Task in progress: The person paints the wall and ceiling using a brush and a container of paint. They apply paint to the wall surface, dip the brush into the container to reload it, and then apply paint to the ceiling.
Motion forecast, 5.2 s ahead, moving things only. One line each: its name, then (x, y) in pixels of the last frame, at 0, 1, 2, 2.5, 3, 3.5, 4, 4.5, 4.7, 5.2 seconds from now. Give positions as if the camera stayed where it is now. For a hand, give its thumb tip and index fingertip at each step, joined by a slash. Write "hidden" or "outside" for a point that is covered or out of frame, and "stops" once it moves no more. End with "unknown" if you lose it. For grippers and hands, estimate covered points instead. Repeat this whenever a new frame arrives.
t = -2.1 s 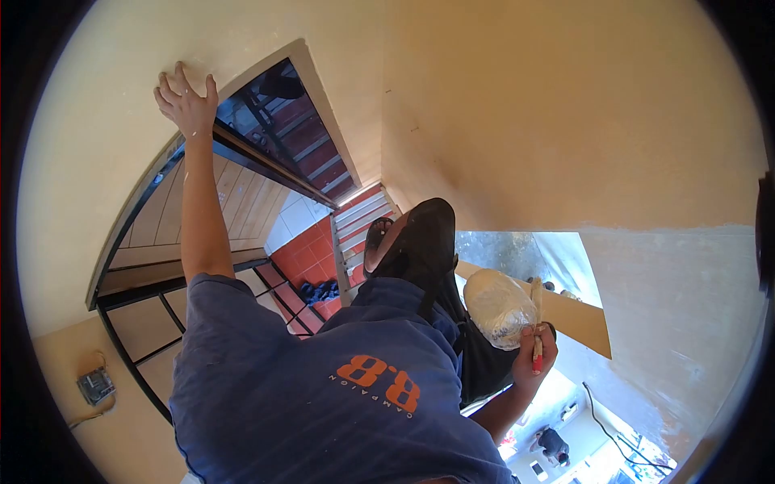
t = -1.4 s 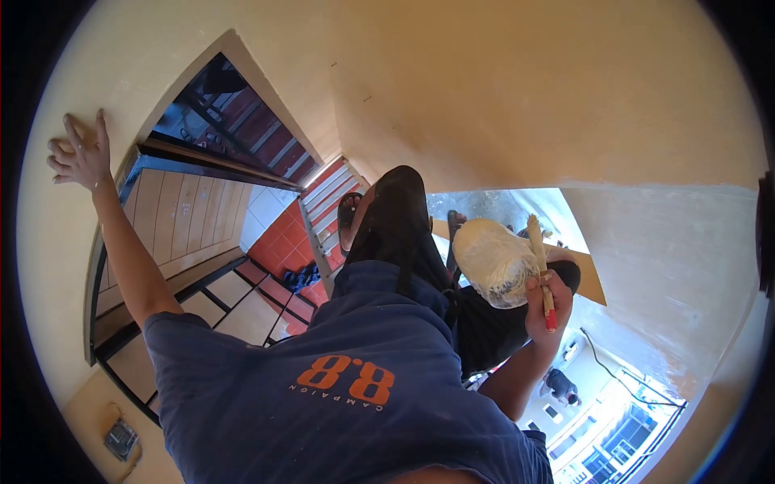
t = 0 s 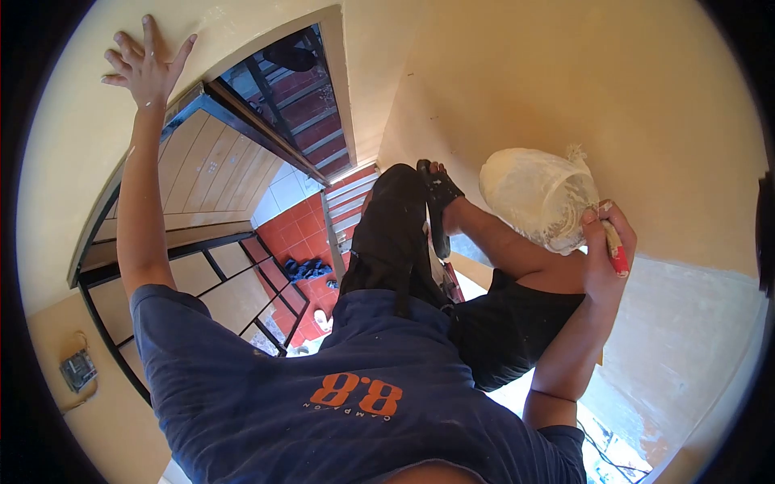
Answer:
clear plastic paint container: (539, 198) (490, 238) (480, 263) (494, 266) (457, 266) (419, 264) (424, 246) (463, 144) (449, 124) (452, 74)
paintbrush with red-tipped handle: (599, 212) (544, 233) (528, 252) (535, 264) (510, 260) (481, 256) (485, 232) (523, 131) (506, 96) (515, 44)
left hand: (198, 42)/(160, 13) (192, 36)/(146, 13) (186, 41)/(136, 17) (187, 48)/(131, 25) (181, 46)/(137, 24) (181, 33)/(141, 15) (191, 23)/(145, 5) (206, 29)/(152, 3) (193, 24)/(149, 4) unknown
right hand: (588, 213)/(589, 225) (531, 245)/(534, 250) (516, 266)/(514, 268) (533, 270)/(523, 282) (491, 260)/(496, 250) (469, 257)/(471, 253) (471, 244)/(474, 245) (512, 140)/(516, 151) (502, 107)/(511, 121) (508, 57)/(519, 59)

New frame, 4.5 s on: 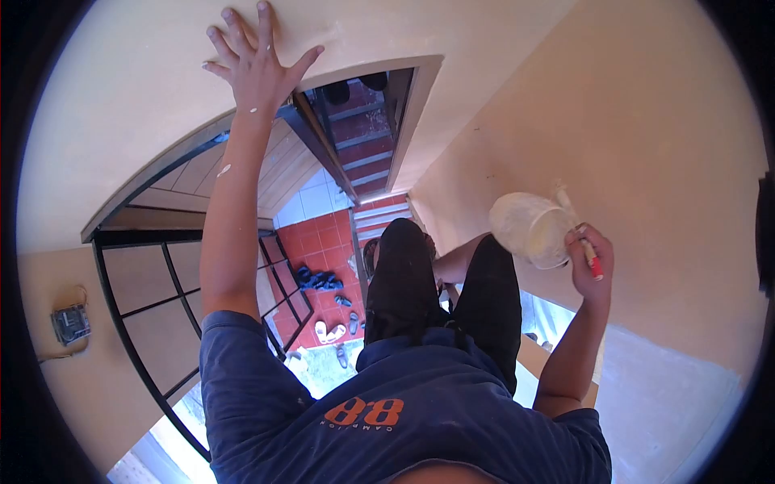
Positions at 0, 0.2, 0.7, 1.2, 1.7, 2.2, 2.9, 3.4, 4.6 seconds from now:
clear plastic paint container: (533, 230) (526, 212) (545, 183) (637, 168) (653, 148) (663, 134) (644, 102) (685, 92) (583, 14)
paintbrush with red-tipped handle: (579, 230) (573, 201) (593, 165) (676, 153) (696, 157) (722, 176) (716, 177) (725, 181) (500, 232)
right hand: (569, 235)/(570, 245) (569, 209)/(572, 221) (586, 176)/(593, 180) (673, 172)/(676, 181) (688, 148)/(681, 165) (703, 141)/(700, 166) (699, 139)/(695, 155) (712, 141)/(706, 148) (512, 226)/(501, 224)

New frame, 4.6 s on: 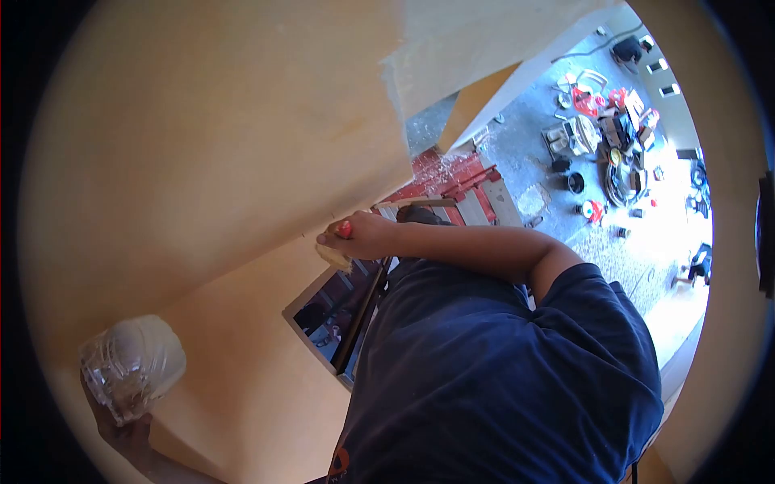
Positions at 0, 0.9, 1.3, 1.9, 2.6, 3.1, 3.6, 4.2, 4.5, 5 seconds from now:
clear plastic paint container: (133, 365) (188, 450) (201, 451) (186, 412) (179, 394) (208, 383) (219, 375) (224, 364) (225, 363) (231, 365)
paintbrush with red-tipped handle: (338, 244) (343, 280) (353, 271) (363, 260) (351, 263) (317, 281) (235, 366) (223, 394) (221, 378) (237, 370)
left hand: (140, 411)/(88, 364) (215, 463)/(196, 457) (216, 460)/(199, 457) (210, 433)/(184, 432) (206, 424)/(178, 408) (224, 399)/(213, 408) (226, 388)/(220, 396) (228, 382)/(221, 384) (229, 382)/(222, 381) (224, 381)/(209, 345)
right hand: (324, 241)/(330, 239) (345, 283)/(336, 279) (341, 283)/(340, 282) (339, 261)/(337, 258) (338, 255)/(345, 257) (330, 276)/(319, 261) (294, 416)/(238, 361) (240, 402)/(226, 396) (232, 387)/(218, 373) (249, 379)/(234, 365)

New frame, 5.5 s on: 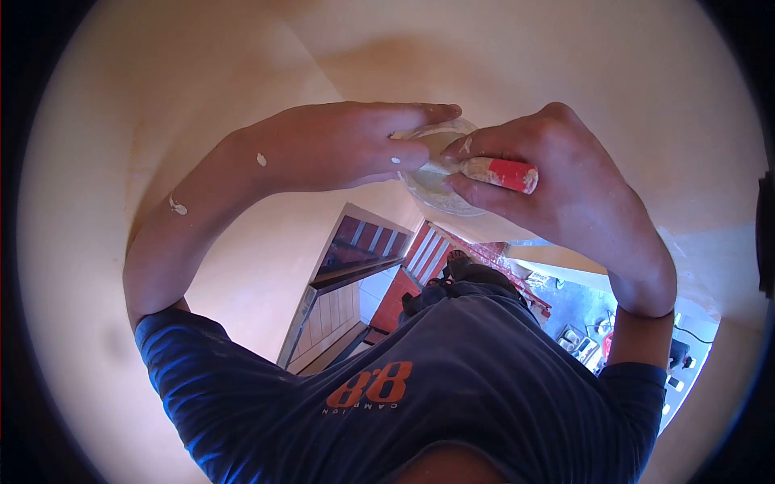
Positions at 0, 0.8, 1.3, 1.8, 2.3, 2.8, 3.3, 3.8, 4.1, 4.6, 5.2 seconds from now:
clear plastic paint container: (443, 169) (450, 176) (442, 161) (440, 169) (437, 169) (454, 180) (444, 159) (454, 141) (450, 112) (415, 101) (424, 103)
paintbrush with red-tipped handle: (467, 168) (478, 170) (513, 182) (519, 188) (514, 179) (510, 176) (498, 169) (506, 140) (515, 115) (483, 104) (481, 112)
left hand: (412, 159)/(435, 133) (420, 162)/(429, 124) (392, 162)/(383, 152) (393, 172)/(386, 148) (385, 176)/(398, 150) (393, 187)/(411, 162) (383, 163)/(371, 144) (393, 151)/(419, 115) (400, 167)/(430, 40) (403, 147)/(399, 39) (397, 141)/(406, 49)
right hand: (468, 191)/(467, 161) (474, 194)/(475, 166) (505, 196)/(511, 173) (531, 206)/(541, 177) (527, 189)/(531, 166) (506, 154)/(519, 154) (483, 195)/(492, 163) (489, 148)/(500, 123) (497, 118)/(509, 91) (470, 105)/(485, 78) (464, 120)/(487, 97)

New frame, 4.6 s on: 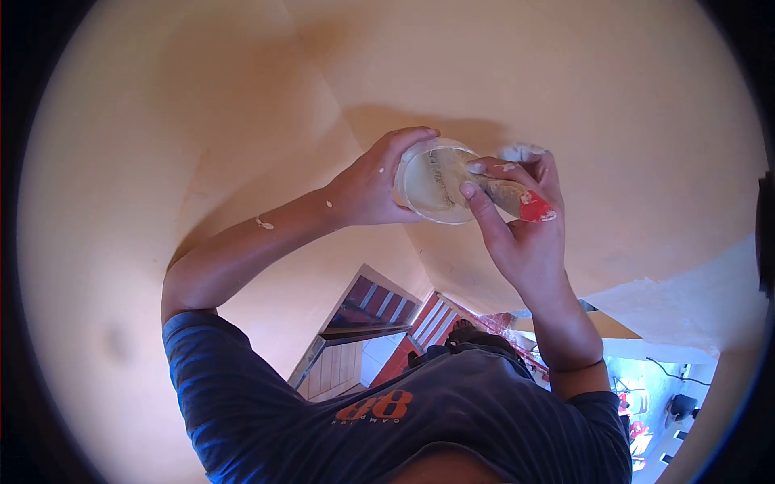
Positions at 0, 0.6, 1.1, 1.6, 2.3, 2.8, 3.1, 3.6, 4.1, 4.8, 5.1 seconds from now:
clear plastic paint container: (437, 180) (444, 182) (441, 193) (439, 202) (436, 215) (441, 224) (448, 229) (447, 233) (447, 235) stops
paintbrush with red-tipped handle: (483, 186) (483, 191) (477, 200) (482, 202) (508, 201) (501, 189) (487, 184) (455, 181) (436, 180) (420, 190) (420, 190)
left hand: (425, 215)/(429, 131) (421, 210)/(434, 139) (421, 219)/(435, 150) (421, 241)/(437, 164) (415, 249)/(446, 178) (418, 262)/(453, 190) (419, 267)/(459, 194) (413, 270)/(456, 199) (417, 268)/(449, 214) (412, 274)/(441, 244) (414, 272)/(438, 241)
right hand: (474, 186)/(485, 167) (470, 197)/(487, 181) (473, 206)/(486, 194) (487, 209)/(497, 194) (519, 214)/(523, 190) (512, 203)/(515, 170) (493, 198)/(489, 162) (460, 206)/(449, 166) (432, 204)/(433, 171) (412, 211)/(427, 181) (420, 211)/(439, 179)

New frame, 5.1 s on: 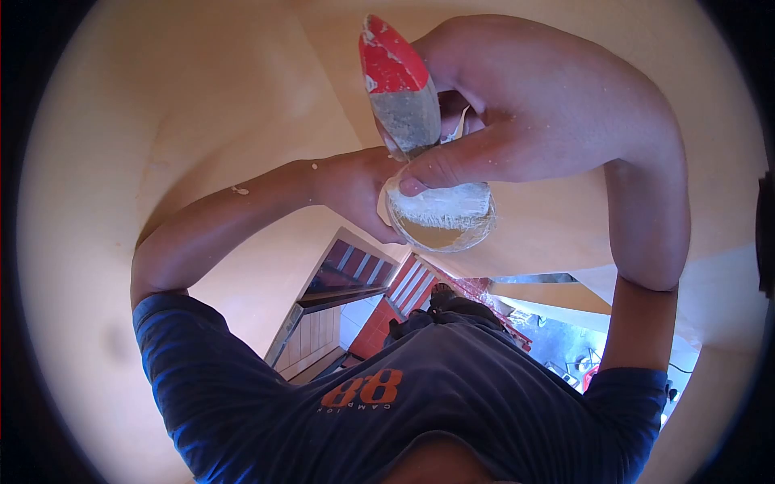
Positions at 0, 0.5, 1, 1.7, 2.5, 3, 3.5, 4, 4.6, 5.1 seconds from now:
clear plastic paint container: (440, 209) (437, 197) (433, 192) (423, 175) (419, 156) (419, 169) (421, 174) (419, 182) (426, 185) (432, 181)
paintbrush with red-tipped handle: (421, 150) (470, 158) (446, 143) (450, 112) (507, 127) (547, 165) (537, 157) (537, 151) (534, 162) (545, 155)
left hand: (401, 243)/(428, 209) (399, 231)/(447, 175) (392, 234)/(441, 156) (385, 241)/(438, 121) (391, 214)/(433, 103) (398, 224)/(427, 113) (408, 230)/(443, 113) (407, 238)/(442, 111) (408, 240)/(448, 118) (411, 242)/(452, 116)
right hand: (423, 178)/(444, 138) (466, 178)/(458, 146) (448, 161)/(441, 132) (448, 136)/(446, 97) (505, 152)/(513, 119) (557, 193)/(583, 162) (566, 199)/(594, 167) (582, 185)/(595, 160) (586, 196)/(593, 172) (594, 197)/(601, 176)

